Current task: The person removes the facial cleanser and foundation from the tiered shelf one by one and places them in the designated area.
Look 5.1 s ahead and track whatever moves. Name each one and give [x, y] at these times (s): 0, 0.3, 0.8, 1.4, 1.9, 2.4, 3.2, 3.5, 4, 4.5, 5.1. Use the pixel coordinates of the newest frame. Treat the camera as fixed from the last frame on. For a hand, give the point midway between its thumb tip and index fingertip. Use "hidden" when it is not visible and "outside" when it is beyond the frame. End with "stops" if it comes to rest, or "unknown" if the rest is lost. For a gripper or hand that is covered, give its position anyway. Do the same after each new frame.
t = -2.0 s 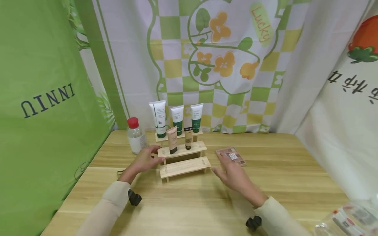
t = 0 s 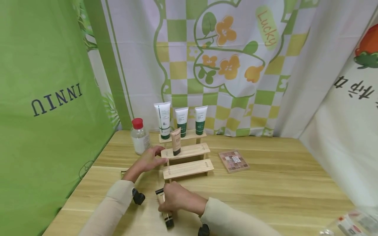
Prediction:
pink BB cream tube: [176, 142] [176, 142] [176, 142] [176, 142] [177, 141] [181, 177] [177, 205] stops
right hand: [167, 205] [164, 208] [165, 207] [178, 142] [177, 143] [181, 178] [179, 208] [178, 208] unknown

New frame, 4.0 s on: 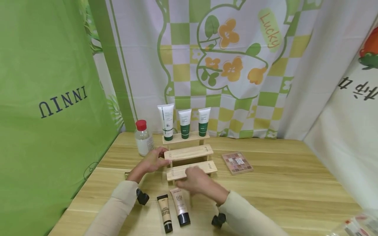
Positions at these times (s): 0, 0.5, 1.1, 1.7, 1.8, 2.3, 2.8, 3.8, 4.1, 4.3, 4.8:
white and green cleanser tube: [204, 122] [203, 122] [205, 125] [202, 172] [201, 183] [199, 201] stops
white and green cleanser tube: [185, 124] [185, 124] [185, 124] [185, 124] [185, 124] [185, 124] [185, 124] [185, 124] [185, 124] [185, 124] [198, 152]

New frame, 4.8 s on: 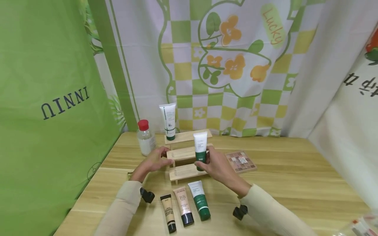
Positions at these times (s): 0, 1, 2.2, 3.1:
white and green cleanser tube: [201, 151] [215, 198] stops
tall white cleanser tube with green cap: [169, 121] [169, 121] [169, 122] [209, 157]
right hand: [201, 157] [218, 203] [172, 127] [206, 157]

